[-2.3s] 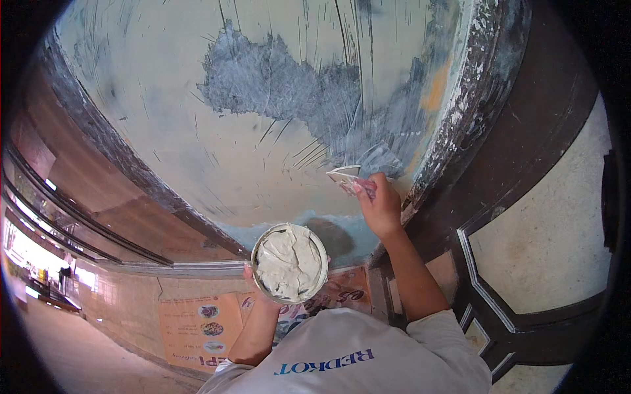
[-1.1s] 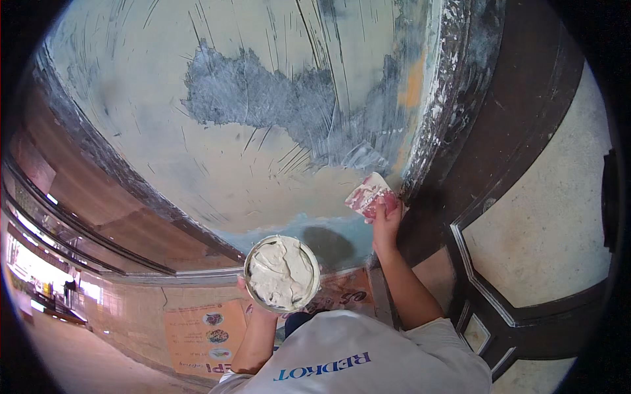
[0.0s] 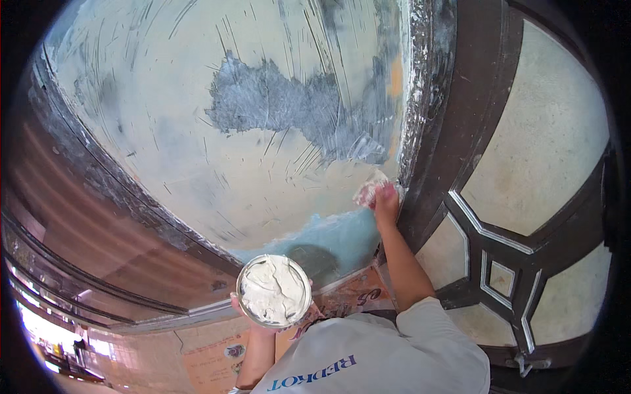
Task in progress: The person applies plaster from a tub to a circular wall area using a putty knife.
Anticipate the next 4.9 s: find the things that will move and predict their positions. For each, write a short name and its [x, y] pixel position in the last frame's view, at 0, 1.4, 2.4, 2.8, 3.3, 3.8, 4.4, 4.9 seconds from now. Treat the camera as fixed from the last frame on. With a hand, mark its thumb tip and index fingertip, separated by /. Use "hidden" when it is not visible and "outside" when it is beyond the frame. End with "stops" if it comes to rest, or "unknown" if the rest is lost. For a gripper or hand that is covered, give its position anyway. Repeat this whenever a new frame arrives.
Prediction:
round tub of white plaster: [273, 291] [277, 286] [265, 292] [252, 300] [243, 305] [239, 301] [252, 287] [252, 296]
red putty knife: [373, 191] [378, 211] [312, 186] [364, 211] [358, 198] [320, 220] [277, 270] [288, 261]
left hand: [229, 296]/[273, 261] [234, 288]/[276, 255] [224, 293]/[264, 262] [210, 301]/[250, 269] [201, 303]/[247, 272] [200, 297]/[243, 272] [214, 274]/[252, 259] [210, 283]/[251, 267]
right hand: [372, 189]/[382, 188] [384, 203]/[383, 206] [320, 184]/[336, 176] [366, 207]/[373, 211] [366, 196]/[377, 200] [332, 223]/[337, 217] [299, 284]/[287, 268] [312, 275]/[298, 265]

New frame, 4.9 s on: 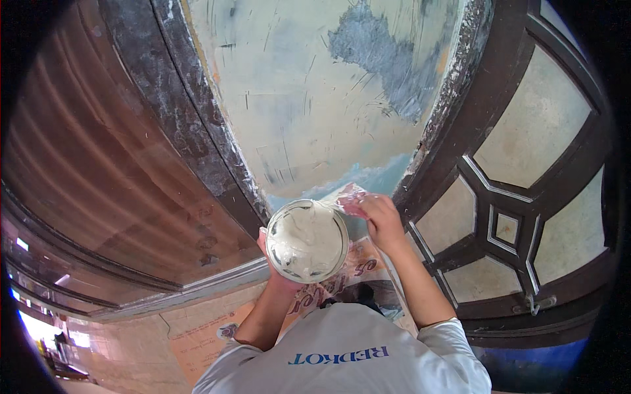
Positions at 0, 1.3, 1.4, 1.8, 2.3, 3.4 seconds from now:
round tub of white plaster: [307, 240] [318, 249] [317, 245] [314, 239] [315, 243] [326, 247]
red putty knife: [347, 200] [377, 213] [379, 208] [368, 206] [358, 203] [394, 187]
left hand: [257, 228]/[303, 210] [273, 241]/[309, 221] [274, 241]/[310, 218] [280, 265]/[307, 207] [298, 276]/[313, 205] [284, 249]/[318, 222]
right hand: [369, 214]/[361, 202] [379, 199]/[386, 196] [384, 196]/[392, 192] [386, 209]/[392, 199] [376, 223]/[366, 214] [403, 198]/[403, 189]

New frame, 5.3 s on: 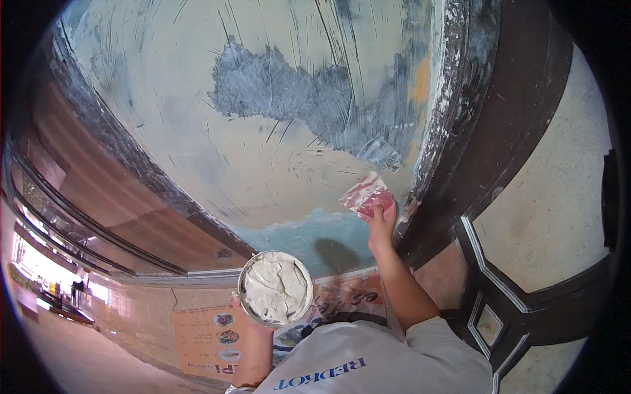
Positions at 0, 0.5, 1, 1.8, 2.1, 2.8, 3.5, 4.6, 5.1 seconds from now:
round tub of white plaster: [275, 288] [279, 285] [283, 282] [293, 282] [292, 284] [289, 287] [278, 273] [281, 279] [262, 268]
red putty knife: [367, 197] [361, 203] [363, 197] [390, 198] [379, 194] [386, 188] [360, 209] [315, 241] [300, 241]
right hand: [372, 198]/[377, 188] [372, 203]/[372, 197] [374, 199]/[374, 193] [395, 202]/[400, 197] [382, 195]/[386, 189] [389, 189]/[393, 184] [370, 198]/[368, 187] [318, 235]/[327, 212] [326, 237]/[323, 231]

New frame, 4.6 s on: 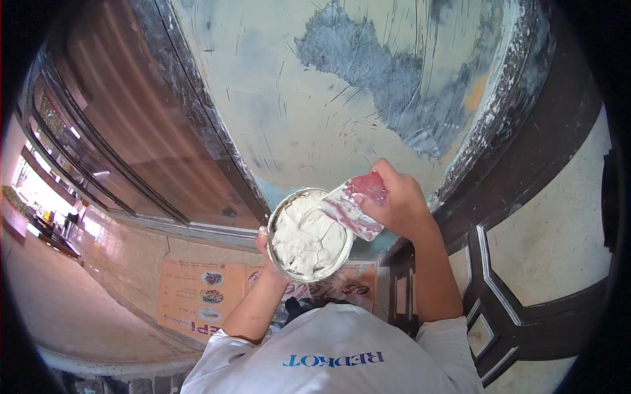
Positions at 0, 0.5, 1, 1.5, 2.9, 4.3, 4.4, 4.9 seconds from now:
round tub of white plaster: [310, 235] [294, 220] [282, 202] [263, 196] [248, 190] [246, 195] stops
red putty knife: [355, 204] [344, 199] [334, 188] [379, 112] [354, 44] [371, 77] [374, 79] [380, 86]
left hand: [257, 229]/[304, 198] [247, 214]/[296, 188] [239, 189]/[291, 175] [220, 180]/[279, 167] [213, 174]/[263, 166] [211, 178]/[262, 171] [206, 179]/[258, 169] [205, 179]/[255, 169]
right hand: [360, 198]/[373, 179] [369, 200]/[369, 193] [345, 192]/[355, 181] [380, 112]/[402, 104] [357, 36]/[384, 29] [373, 64]/[400, 60] [375, 67]/[403, 63] [381, 73]/[408, 74]

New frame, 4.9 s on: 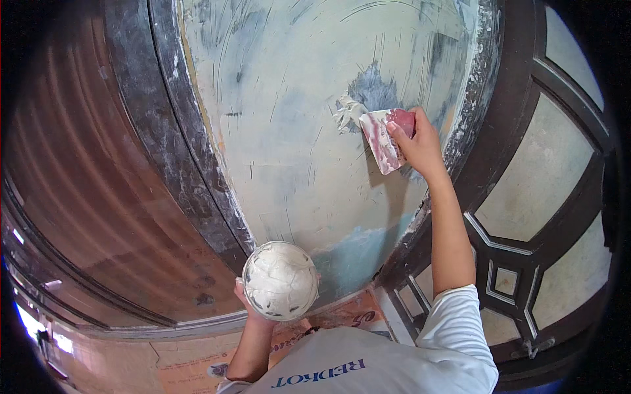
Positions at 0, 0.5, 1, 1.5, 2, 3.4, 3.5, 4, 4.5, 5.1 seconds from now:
round tub of white plaster: [280, 281] [282, 279] [289, 279] [287, 278] [286, 277] [316, 290] [318, 290] [333, 293] [351, 278] [370, 267]
red putty knife: [386, 137] [377, 133] [365, 129] [393, 90] [361, 110] [354, 121] [350, 121] [421, 71] [385, 221] [404, 218]
left hand: [232, 279]/[277, 250] [238, 275]/[284, 252] [242, 274]/[285, 251] [243, 275]/[283, 249] [239, 272]/[282, 248] [271, 289]/[314, 258] [273, 291]/[317, 259] [289, 300]/[322, 261] [308, 285]/[336, 250] [333, 276]/[353, 237]
right hand: [389, 125]/[406, 121] [380, 122]/[398, 118] [373, 124]/[390, 112] [389, 86]/[406, 80] [361, 110]/[380, 96] [387, 88]/[401, 80] [372, 99]/[387, 89] [419, 66]/[429, 66] [403, 219]/[402, 210] [419, 222]/[415, 215]

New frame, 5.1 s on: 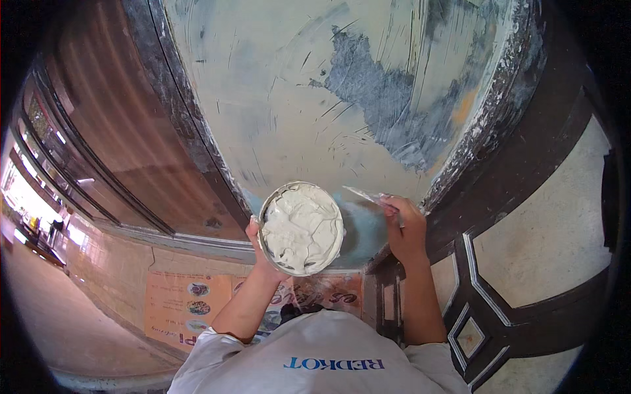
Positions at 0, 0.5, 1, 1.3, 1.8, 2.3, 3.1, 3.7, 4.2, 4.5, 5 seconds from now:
round tub of white plaster: [301, 229] [279, 221] [269, 226] [265, 233] [272, 228] [293, 233] [307, 240] [277, 236] [252, 220] [249, 212] [250, 203]
red putty knife: [370, 198] [353, 220] [334, 246] [336, 238] [332, 214] [344, 192] [340, 207] [313, 197] [302, 179] [281, 180] [306, 186]
left hand: [250, 215]/[304, 194] [246, 242]/[272, 192] [254, 229]/[272, 206] [252, 250]/[269, 215] [242, 251]/[260, 204] [241, 219]/[293, 199] [259, 220]/[313, 207] [230, 229]/[275, 205] [206, 210]/[248, 187] [202, 201]/[246, 180] [201, 192]/[250, 173]
right hand: [386, 210]/[384, 201] [376, 230]/[374, 219] [355, 268]/[345, 261] [341, 276]/[335, 259] [333, 248]/[330, 240] [346, 227]/[343, 221] [350, 223]/[344, 210] [314, 185]/[313, 158] [304, 170]/[306, 142] [284, 173]/[282, 146] [312, 189]/[321, 173]

